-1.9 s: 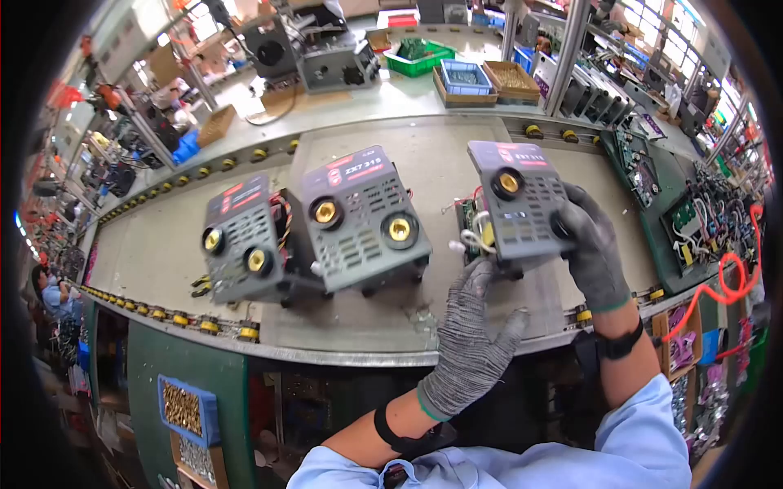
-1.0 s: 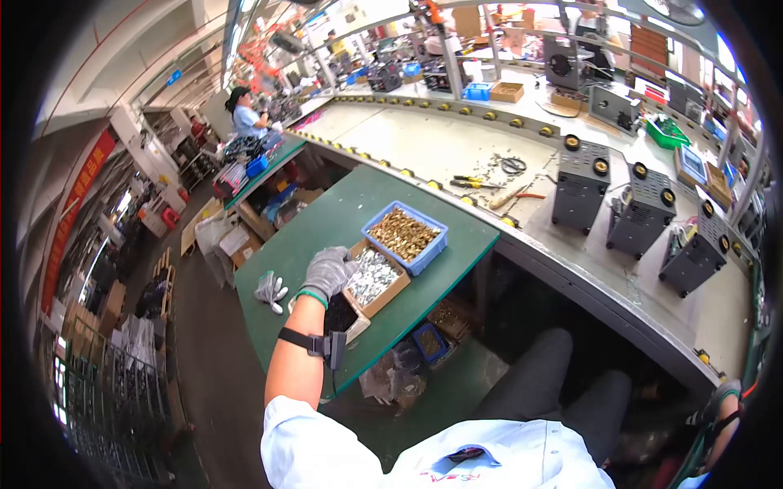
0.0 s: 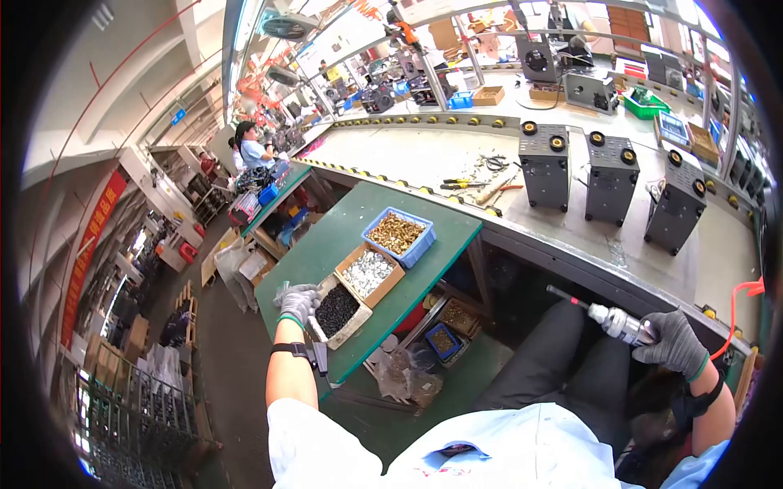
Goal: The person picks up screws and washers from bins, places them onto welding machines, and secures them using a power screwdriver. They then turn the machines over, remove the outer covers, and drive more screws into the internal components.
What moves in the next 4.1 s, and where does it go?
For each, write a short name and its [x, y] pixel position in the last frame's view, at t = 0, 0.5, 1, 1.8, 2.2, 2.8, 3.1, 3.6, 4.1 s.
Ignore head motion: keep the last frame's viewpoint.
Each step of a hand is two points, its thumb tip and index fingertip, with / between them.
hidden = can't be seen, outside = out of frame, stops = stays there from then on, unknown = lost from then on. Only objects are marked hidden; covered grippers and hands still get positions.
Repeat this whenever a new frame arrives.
pneumatic screwdriver with orange hose: [629, 328] [667, 312] [668, 303] [646, 301] [668, 300] [680, 291] [677, 286] [676, 280] [665, 278]
left hand: [310, 288]/[315, 286] [418, 225]/[428, 230] [624, 226]/[626, 235] [625, 207]/[626, 224] [658, 202]/[652, 220] [671, 185]/[664, 193] stops
right hand: [639, 362]/[644, 340] [683, 330]/[658, 327] [674, 307]/[660, 311] [644, 312]/[638, 310] [676, 315]/[655, 314] [683, 300]/[666, 311] [677, 295]/[664, 302] [690, 278]/[664, 291] [686, 270]/[659, 277]

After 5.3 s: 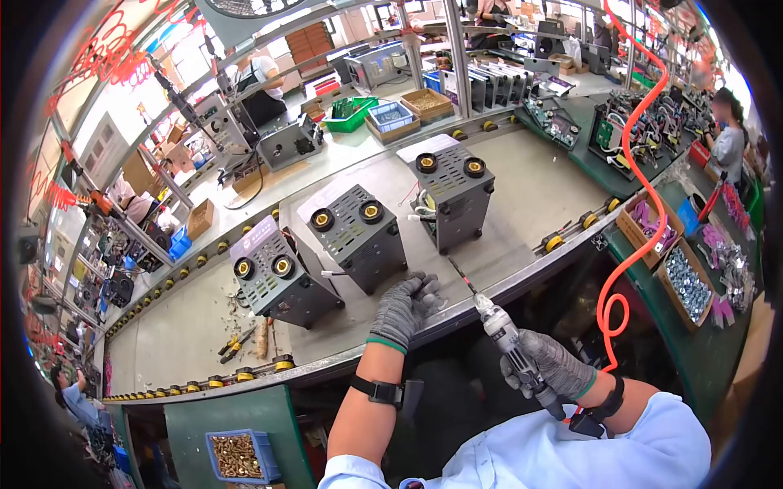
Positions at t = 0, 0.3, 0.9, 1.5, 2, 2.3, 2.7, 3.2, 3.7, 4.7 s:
pneumatic screwdriver with orange hose: [508, 340] [508, 349] [534, 343] [571, 313] [593, 305] [589, 293] [572, 273] [575, 291] [579, 284] [562, 270]
left hand: [421, 282]/[424, 275] [425, 275]/[430, 274] [442, 260]/[454, 276] [480, 221]/[489, 242] [499, 193]/[508, 224] [494, 139]/[475, 153] [480, 169]/[474, 188] [507, 184]/[500, 203] [507, 179]/[499, 198] [479, 148]/[462, 155]
right hand: [528, 332]/[505, 351] [526, 346]/[501, 357] [556, 343]/[524, 350] [590, 312]/[560, 324] [615, 296]/[583, 322] [605, 276]/[579, 302] [596, 265]/[560, 287] [604, 281]/[554, 312] [601, 269]/[559, 302] [576, 249]/[545, 273]

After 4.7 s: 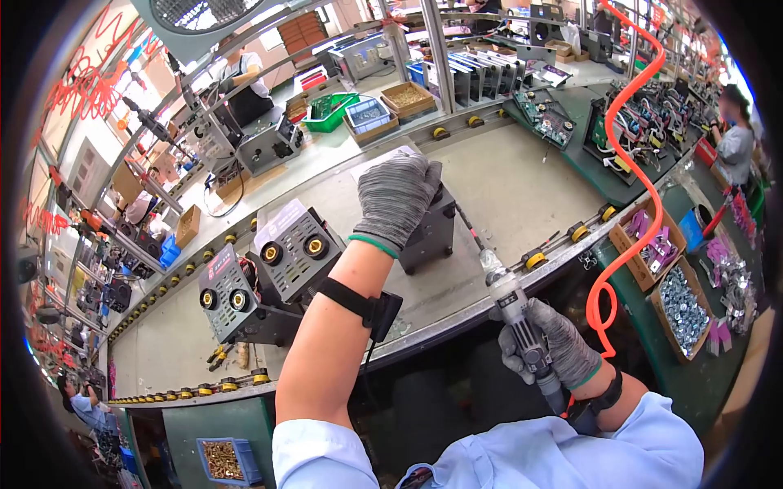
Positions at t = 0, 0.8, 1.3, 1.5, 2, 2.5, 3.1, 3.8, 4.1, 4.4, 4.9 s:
pneumatic screwdriver with orange hose: [520, 322] [512, 361] [516, 367] [514, 371] [513, 371] [523, 330] [515, 321] [527, 296] [509, 321] [505, 317] [508, 307]
left hand: [437, 167]/[418, 175] [428, 240]/[447, 257] [414, 245]/[425, 264] [409, 246]/[423, 260] [428, 255]/[432, 273] [419, 195]/[406, 210] [437, 174]/[420, 179] [435, 173]/[422, 179] [442, 174]/[426, 178] [442, 164]/[418, 162] [442, 157]/[421, 163]
right hand: [538, 301]/[503, 320] [536, 352]/[498, 367] [535, 365]/[507, 377] [534, 373]/[504, 380] [530, 377]/[505, 377] [536, 324]/[509, 335] [530, 312]/[508, 326] [551, 270]/[511, 294] [518, 320]/[502, 322] [516, 316]/[499, 317] [520, 304]/[502, 311]

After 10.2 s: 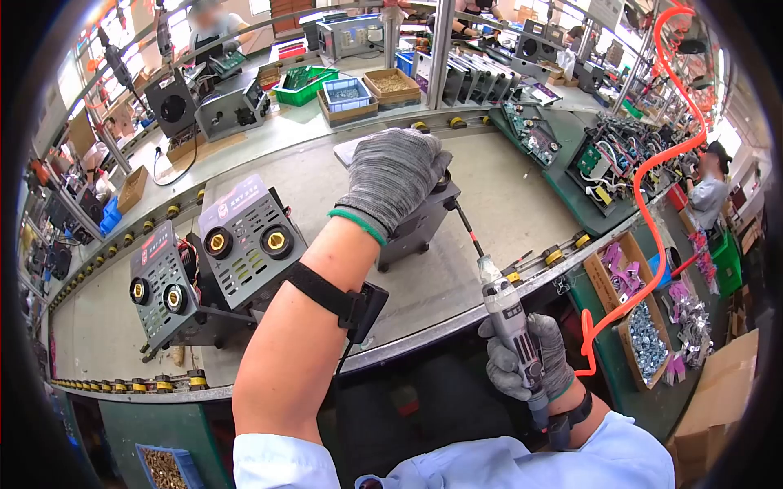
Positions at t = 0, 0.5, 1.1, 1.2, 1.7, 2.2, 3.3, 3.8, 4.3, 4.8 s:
gray welding machine: [411, 208] [409, 207] [408, 206] [408, 205] [405, 205] [405, 203] [386, 196] [388, 235] [368, 331] [363, 345]
pneumatic screwdriver with orange hose: [511, 324] [511, 322] [510, 321] [512, 320] [515, 321] [512, 318] [552, 341] [506, 279] [475, 310] [469, 308]
left hand: [449, 160]/[425, 162] [449, 163]/[423, 166] [446, 161]/[422, 165] [446, 160]/[421, 165] [445, 158]/[421, 164] [445, 161]/[420, 165] [394, 198]/[376, 224] [428, 298]/[398, 280] [354, 407]/[335, 381] [364, 442]/[354, 418]
right hand: [543, 313]/[484, 330] [540, 312]/[483, 327] [541, 308]/[485, 326] [541, 307]/[487, 327] [544, 304]/[491, 324] [542, 302]/[487, 319] [571, 329]/[532, 336] [517, 268]/[486, 273] [493, 320]/[461, 331] [492, 318]/[459, 329]

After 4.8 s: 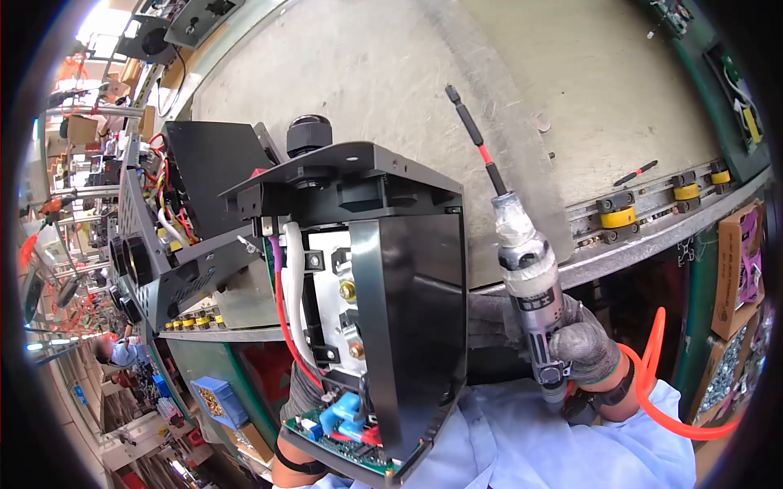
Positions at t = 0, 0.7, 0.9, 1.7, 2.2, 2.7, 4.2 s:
gray welding machine: [361, 306] [321, 126] [329, 89] [336, 81] stops
pneumatic screwdriver with orange hose: [533, 290] [612, 327] [630, 384] [416, 474] [356, 445] [327, 441] outside
left hand: [356, 421]/[351, 389] [213, 364]/[265, 247] [124, 208]/[252, 180] [253, 311]/[263, 307] [225, 331]/[244, 313] [223, 315]/[240, 323] [152, 313]/[172, 296]
right hand: [559, 347]/[509, 313] [655, 341]/[559, 319] [652, 411]/[569, 370] outside/[418, 455] [349, 471]/[364, 430] [324, 470]/[345, 432] outside/[364, 482]

